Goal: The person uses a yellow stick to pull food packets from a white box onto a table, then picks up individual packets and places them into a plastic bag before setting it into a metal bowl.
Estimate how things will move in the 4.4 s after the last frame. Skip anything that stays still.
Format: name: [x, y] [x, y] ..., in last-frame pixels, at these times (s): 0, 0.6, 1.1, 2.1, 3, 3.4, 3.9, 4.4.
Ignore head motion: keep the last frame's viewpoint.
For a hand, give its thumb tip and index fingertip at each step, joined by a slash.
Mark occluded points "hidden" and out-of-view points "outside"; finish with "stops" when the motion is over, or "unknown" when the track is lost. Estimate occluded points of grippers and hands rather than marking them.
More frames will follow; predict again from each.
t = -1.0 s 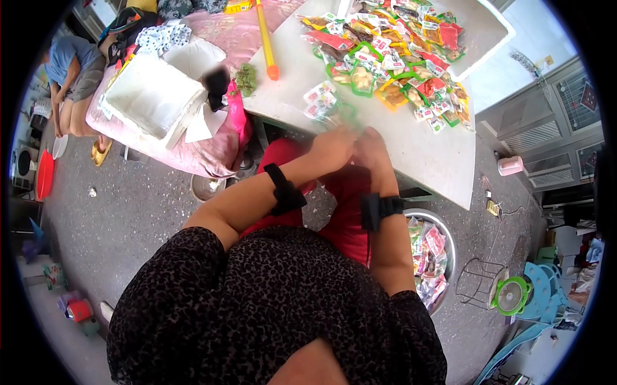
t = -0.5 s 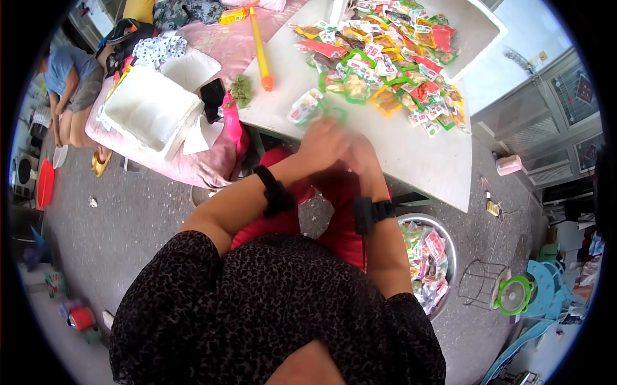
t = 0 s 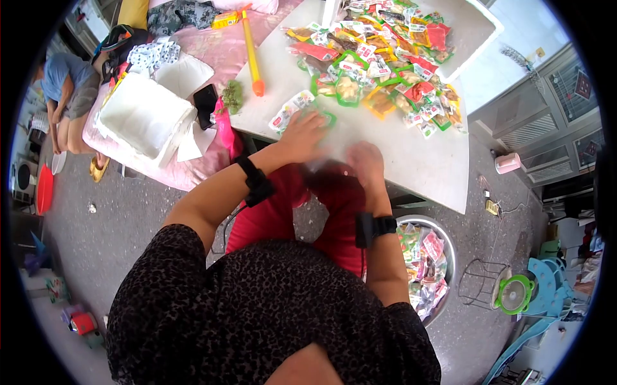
clear plastic bag: [318, 133] [324, 135] [329, 146] [323, 140] [314, 125] [306, 123] [303, 123] [311, 130]
green food packet: [349, 86] [351, 87] [350, 133] [363, 157] [317, 123] [308, 115] [302, 113] [309, 116]
left hand: [322, 148]/[327, 128] [340, 92]/[339, 90] [330, 124]/[334, 121] [327, 144]/[325, 142] [329, 153]/[328, 148] [330, 151]/[328, 149] [323, 151]/[325, 146] [302, 150]/[310, 140]
right hand: [359, 147]/[358, 142] [360, 147]/[359, 144] [378, 146]/[370, 142] [376, 164]/[376, 156] [337, 143]/[333, 140] [329, 127]/[324, 129] [316, 139]/[313, 135] [349, 145]/[351, 141]

